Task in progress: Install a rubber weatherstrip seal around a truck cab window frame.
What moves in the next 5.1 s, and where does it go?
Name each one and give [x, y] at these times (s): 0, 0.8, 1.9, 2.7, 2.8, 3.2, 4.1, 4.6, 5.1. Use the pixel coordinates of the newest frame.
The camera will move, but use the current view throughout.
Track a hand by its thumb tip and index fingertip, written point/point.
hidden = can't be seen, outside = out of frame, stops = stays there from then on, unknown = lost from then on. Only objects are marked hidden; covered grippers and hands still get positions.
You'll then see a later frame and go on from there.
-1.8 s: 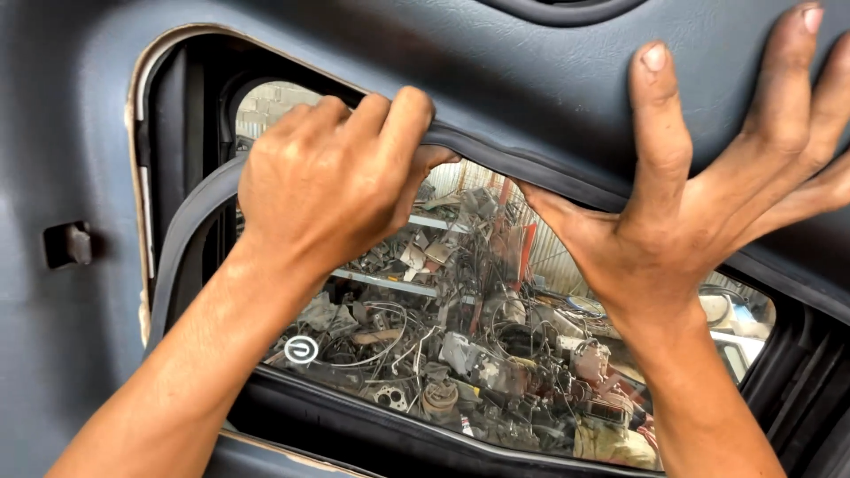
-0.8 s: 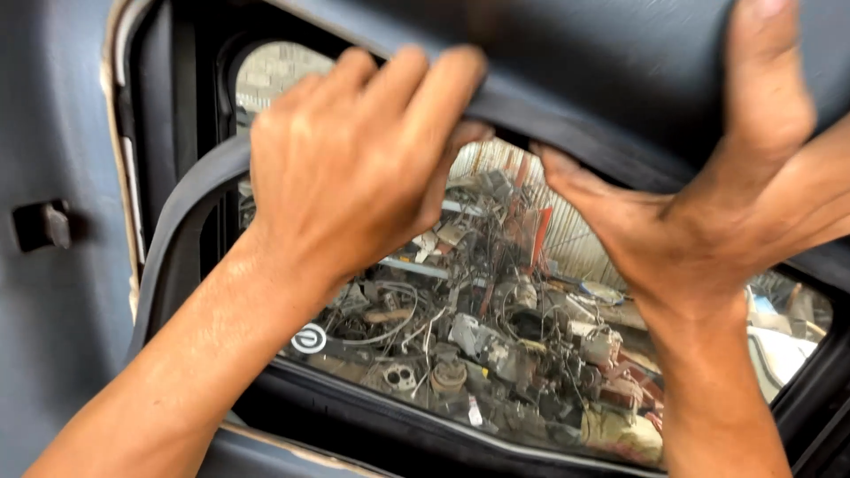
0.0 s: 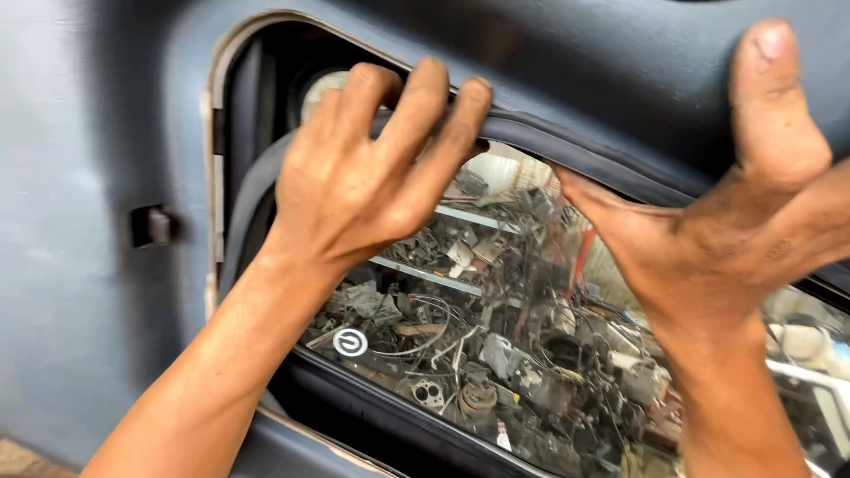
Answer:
dark gray rubber weatherstrip seal: [518, 133] [473, 120] [438, 111] [412, 97] [410, 91] [421, 99] [333, 66] [326, 56] [274, 43]
left hand: [464, 115]/[476, 71] [420, 129]/[368, 86] [409, 116]/[333, 93] [371, 103]/[333, 58] [367, 102]/[327, 68] [382, 99]/[338, 49] [287, 64]/[221, 58] [296, 63]/[191, 31] [232, 62]/[177, 51]
right hand: [594, 172]/[760, 97] [567, 166]/[711, 58] [524, 163]/[665, 38] [479, 149]/[574, 0] [479, 149]/[574, 0] [484, 164]/[598, 29] [419, 127]/outside [419, 122]/outside [378, 99]/outside

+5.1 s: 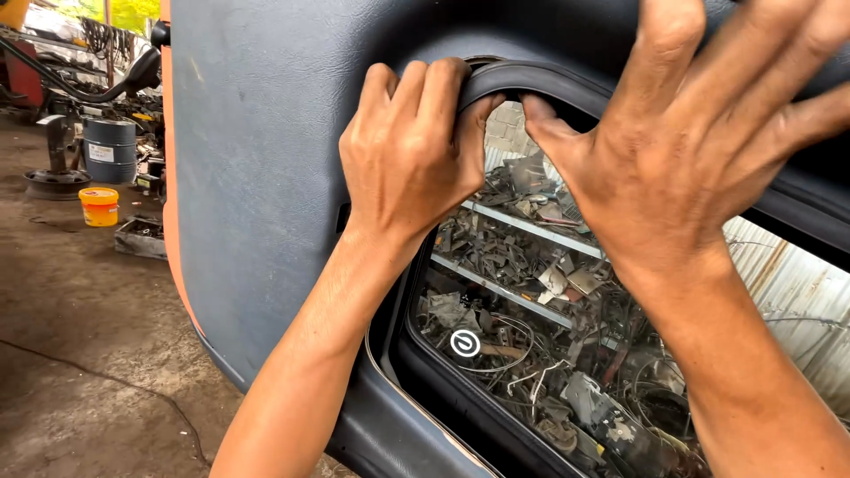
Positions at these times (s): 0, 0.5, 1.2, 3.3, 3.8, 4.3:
dark gray rubber weatherstrip seal: [518, 76] [514, 51] [489, 62] [604, 123] outside outside
left hand: [485, 88]/[456, 79] [489, 65]/[453, 29] [451, 94]/[411, 59] unknown
right hand: [573, 123]/[676, 14] [547, 106]/outside [540, 110]/outside [476, 103]/[479, 134] outside outside

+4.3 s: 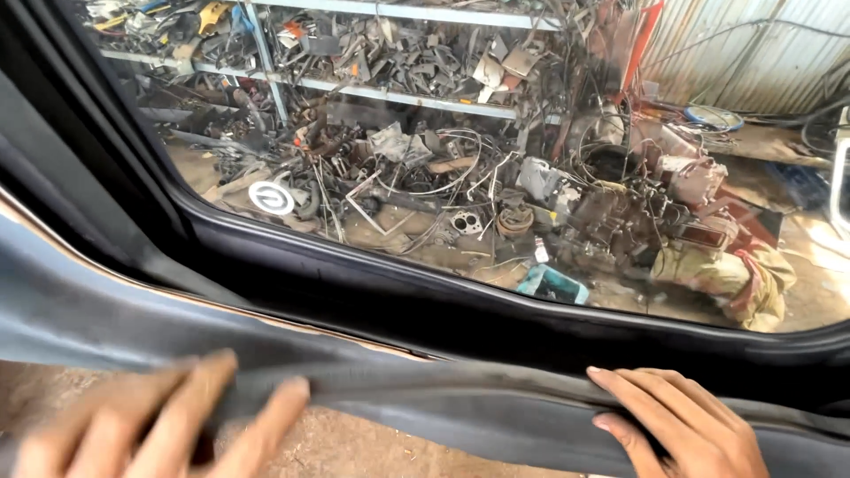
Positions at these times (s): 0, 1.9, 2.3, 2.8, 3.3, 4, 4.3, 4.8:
dark gray rubber weatherstrip seal: [445, 381] [490, 362] [617, 384] [661, 402] [685, 402] [692, 398] [506, 394] [454, 379]
left hand: [248, 400]/[294, 364] [274, 356]/[296, 319] [551, 424]/[574, 361] [614, 418]/[635, 373] [681, 404]/[663, 354] [646, 417]/[650, 358] [378, 393]/[413, 375] [374, 407]/[404, 342]
right hand: [604, 416]/[604, 372] [831, 320]/[771, 395] [662, 417]/[682, 371] [705, 428]/[697, 384] [702, 422]/[702, 373] [710, 429]/[703, 387] [659, 456]/[640, 384] [512, 433]/[506, 378]

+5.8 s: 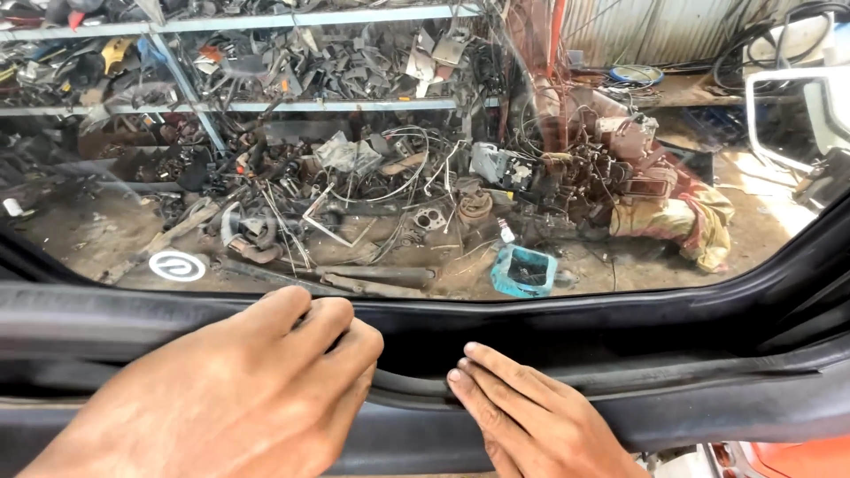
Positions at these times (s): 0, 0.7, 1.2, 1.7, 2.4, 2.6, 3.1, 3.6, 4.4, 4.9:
dark gray rubber weatherstrip seal: [412, 389] [390, 382] [360, 376] [341, 370] [225, 357] [222, 385] [227, 378] [204, 378] [94, 346] [0, 268]
left hand: [327, 430]/[283, 360] [255, 400]/[354, 336] [223, 397]/[172, 352] [200, 387]/[158, 383] outside [145, 325]/outside [159, 327]/outside [144, 346]/[11, 327] [129, 342]/outside [69, 315]/outside
right hand: [490, 418]/[461, 371] [431, 420]/[412, 357] [433, 414]/[420, 349] [427, 418]/[386, 352] [352, 404]/[321, 348] [309, 396]/[299, 371] [259, 388]/[278, 354] [227, 383]/[249, 359] [207, 373]/[235, 342] [154, 327]/[150, 280]

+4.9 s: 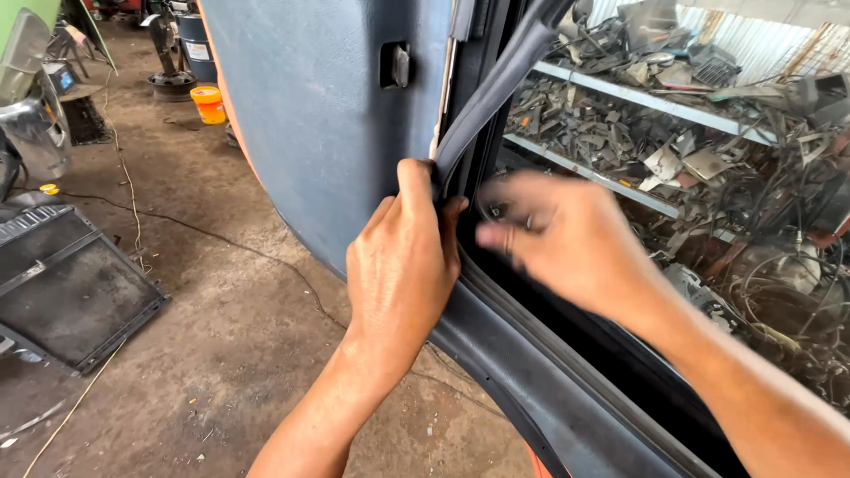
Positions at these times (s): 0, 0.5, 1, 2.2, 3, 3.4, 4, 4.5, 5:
dark gray rubber weatherstrip seal: [452, 153] [462, 125] [443, 175] [464, 195] [445, 139] [460, 86] [463, 101] [532, 150] [539, 172]
left hand: [452, 198]/[424, 186] [455, 197]/[417, 192] [458, 200]/[424, 190] [458, 231]/[437, 207] [431, 216]/[399, 193] [460, 146]/[430, 150] [441, 160]/[427, 98] [511, 320]/[514, 280] [552, 383]/[618, 383]
right hand: [477, 235]/[479, 204] [501, 49]/outside [470, 143]/[475, 131] [508, 192]/[503, 143] [464, 145]/[464, 90] [463, 96]/[495, 38] [469, 121]/[501, 56] [726, 107]/[722, 91] [817, 116]/[786, 90]

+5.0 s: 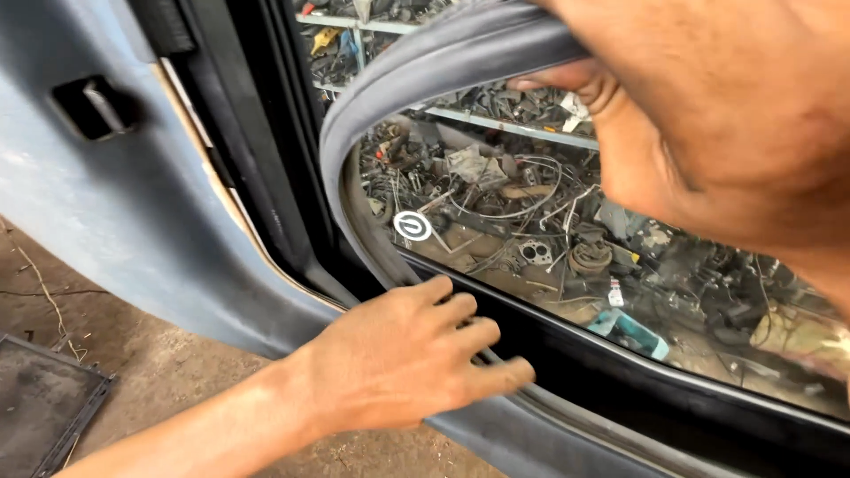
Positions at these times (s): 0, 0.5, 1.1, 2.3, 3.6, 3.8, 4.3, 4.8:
dark gray rubber weatherstrip seal: [343, 173] [373, 176] [567, 418] [433, 340] [528, 390] [462, 371] [369, 283] [376, 343]
left hand: [458, 378]/[521, 358] [496, 396]/[529, 374] [478, 443]/[554, 388] outside/[539, 438] unknown
right hand: [575, 37]/[523, 16] [701, 86]/[672, 0] outside/[655, 426] [619, 462]/[630, 416] [684, 386]/[693, 341] unknown

